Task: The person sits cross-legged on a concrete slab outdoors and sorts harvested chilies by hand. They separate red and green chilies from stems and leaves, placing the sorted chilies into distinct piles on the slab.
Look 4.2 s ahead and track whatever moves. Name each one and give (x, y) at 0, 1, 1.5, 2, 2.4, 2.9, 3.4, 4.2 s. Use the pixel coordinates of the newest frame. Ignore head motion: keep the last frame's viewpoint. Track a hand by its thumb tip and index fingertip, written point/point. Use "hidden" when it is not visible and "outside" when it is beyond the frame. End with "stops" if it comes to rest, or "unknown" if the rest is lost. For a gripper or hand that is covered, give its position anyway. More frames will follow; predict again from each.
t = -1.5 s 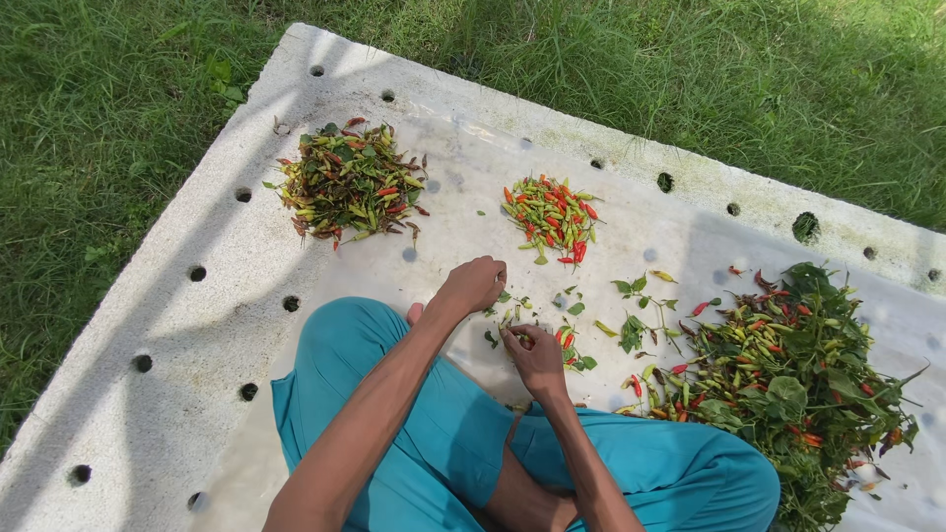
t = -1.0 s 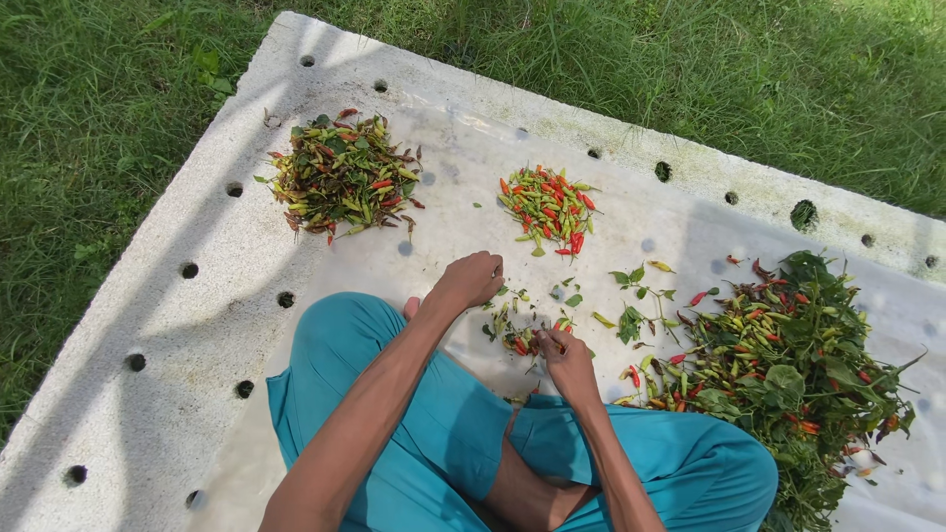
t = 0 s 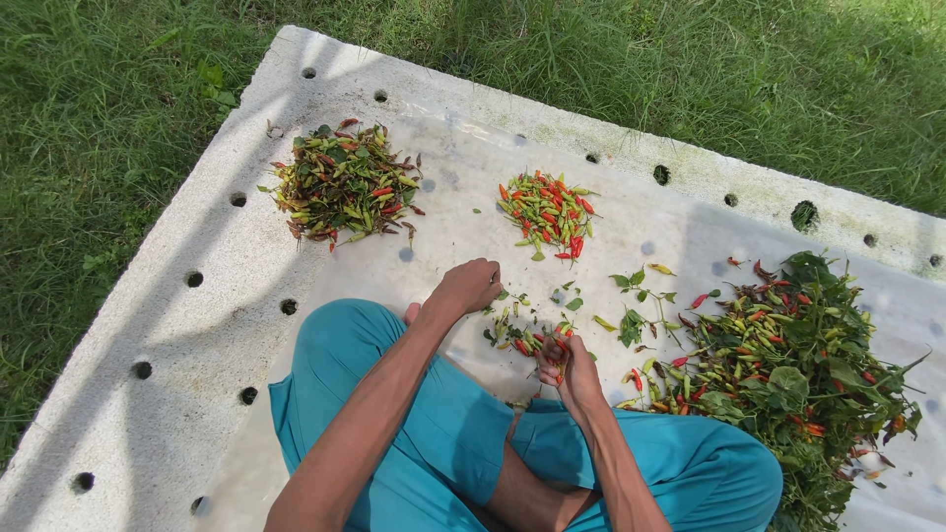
handful of red and green chilies: (551, 362) (539, 349) (543, 352) (547, 354) (573, 318) (571, 204) hidden hidden
right hand: (561, 348)/(564, 354) (527, 338)/(526, 345) (514, 345)/(519, 342) (555, 321)/(547, 343) (573, 299)/(562, 295) (592, 177)/(584, 179) (586, 338)/(581, 332) (539, 341)/(525, 335)

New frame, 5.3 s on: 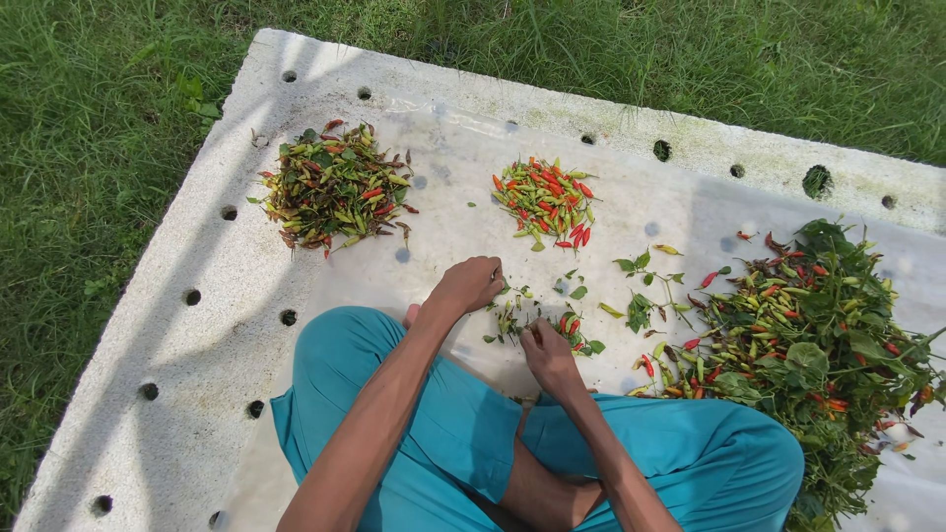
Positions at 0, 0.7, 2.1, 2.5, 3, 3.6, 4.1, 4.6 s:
few red and green chilies: (534, 330) (569, 182) hidden hidden hidden hidden hidden hidden
small green chili: hidden hidden (525, 296) (558, 280) (579, 235) hidden hidden hidden
bunch of chili stems and scraps: hidden hidden hidden hidden hidden hidden (521, 325) (518, 301)
left hand: (500, 283)/(494, 284) (502, 281)/(495, 281) (499, 276)/(492, 277) (501, 277)/(494, 277) (499, 278)/(495, 278) (501, 319)/(501, 311) (516, 328)/(521, 321) (516, 312)/(513, 305)
right hand: (524, 335)/(530, 342) (570, 183)/(580, 165) (529, 300)/(524, 291) (544, 276)/(542, 270) (577, 242)/(576, 229) (603, 313)/(598, 308) stops

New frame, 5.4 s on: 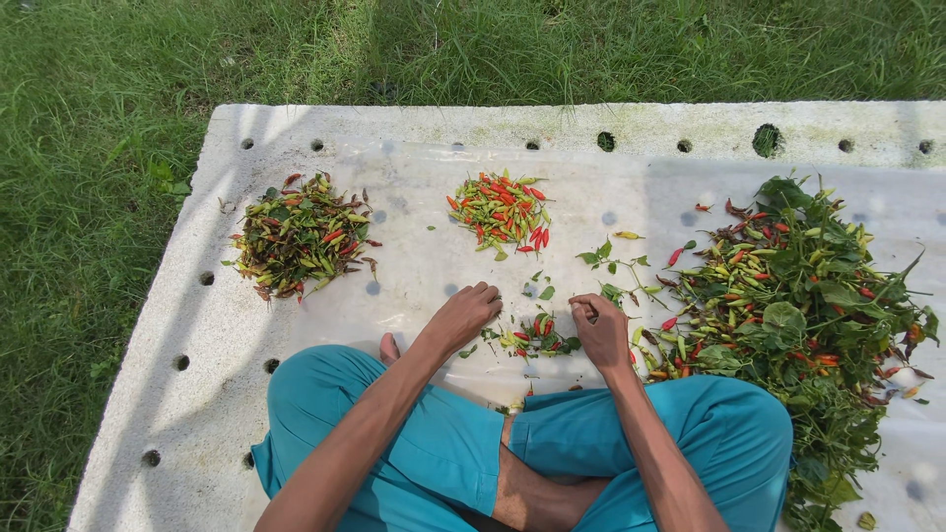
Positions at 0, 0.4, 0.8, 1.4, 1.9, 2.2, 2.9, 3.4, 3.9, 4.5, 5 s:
bunch of chili stems and scraps: (481, 294) (479, 285) (476, 286) (470, 287) (464, 287) (457, 287) (466, 300) (459, 307) (464, 310) (500, 327) (475, 299)
left hand: (489, 312)/(492, 313) (473, 290)/(484, 289) (488, 317)/(495, 309) (496, 303)/(488, 301) (478, 275)/(482, 274) (457, 286)/(464, 281) (470, 295)/(464, 307) (463, 293)/(456, 305) (466, 300)/(481, 305) (496, 333)/(499, 329) (488, 308)/(479, 305)

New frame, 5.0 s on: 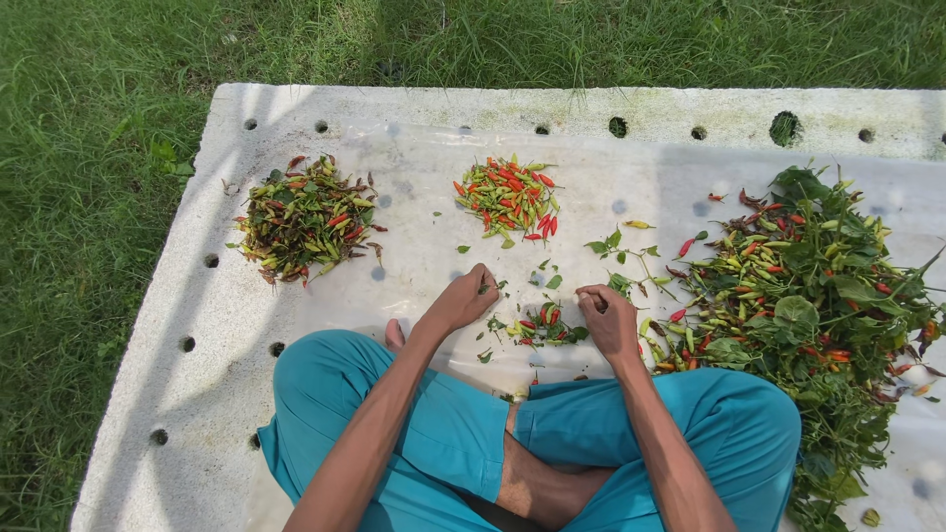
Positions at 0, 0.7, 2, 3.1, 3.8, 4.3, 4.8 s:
bunch of chili stems and scraps: (485, 285) (275, 183) hidden hidden hidden hidden hidden
handful of red and green chilies: (547, 324) (547, 324) (560, 308) (555, 319) (554, 322) (580, 309) (550, 312)
left hand: (498, 294)/(489, 291) (273, 195)/(277, 198) (522, 314)/(527, 306) (507, 294)/(512, 294) stops
right hand: (583, 298)/(576, 294) (581, 296)/(573, 297) (566, 307)/(568, 307) (555, 332)/(548, 316) (549, 333)/(549, 322) (582, 310)/(573, 307) (548, 329)/(541, 315)

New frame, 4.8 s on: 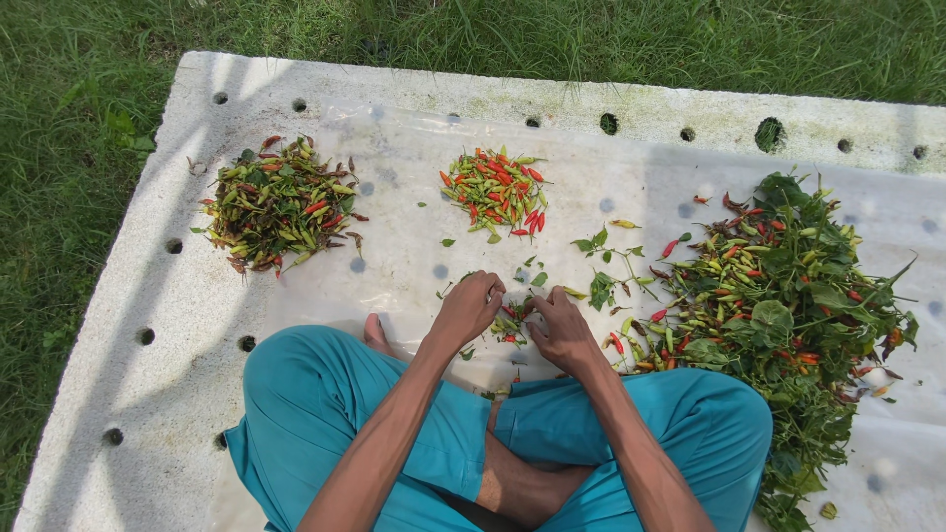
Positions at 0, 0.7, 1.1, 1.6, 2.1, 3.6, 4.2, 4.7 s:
handful of red and green chilies: (534, 309) (532, 308) (502, 308) (513, 308) (537, 318) (521, 314) (496, 320) (515, 335)
left hand: (498, 295)/(499, 296) (485, 281)/(489, 283) (483, 279)/(489, 282) (481, 275)/(486, 278) (480, 275)/(486, 278) (451, 275)/(458, 275) (457, 274)/(461, 277) (462, 277)/(465, 279)
right hand: (532, 327)/(526, 313) (536, 304)/(529, 319) (496, 320)/(503, 310) (517, 302)/(509, 301) (534, 289)/(527, 308) (510, 308)/(514, 321) (486, 328)/(494, 325) (515, 311)/(516, 329)

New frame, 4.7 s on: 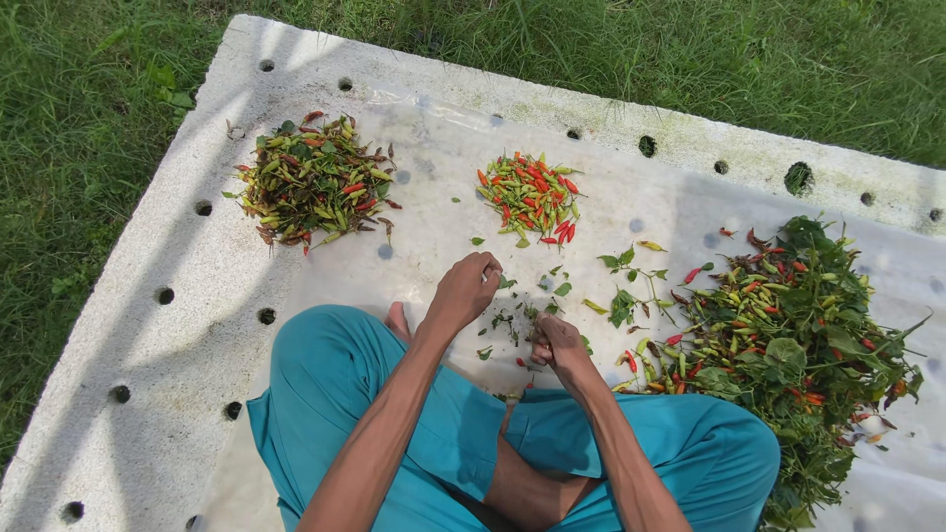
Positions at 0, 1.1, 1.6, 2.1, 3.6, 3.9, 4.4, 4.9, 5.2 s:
handful of red and green chilies: (540, 340) (532, 347) (550, 334) (543, 170) hidden hidden hidden hidden hidden
left hand: (497, 276)/(498, 278) (500, 275)/(501, 280) (500, 273)/(503, 277) (504, 272)/(505, 278) (503, 290)/(504, 293) (506, 294)/(505, 297) (520, 309)/(518, 309) (507, 302)/(509, 303) (510, 301)/(511, 300)
right hand: (541, 316)/(541, 334) (523, 354)/(530, 349) (546, 329)/(537, 326) (543, 157)/(543, 167) (513, 392)/(506, 373) (499, 390)/(483, 376) (483, 404)/(471, 390) (533, 346)/(528, 352) (583, 375)/(606, 368)

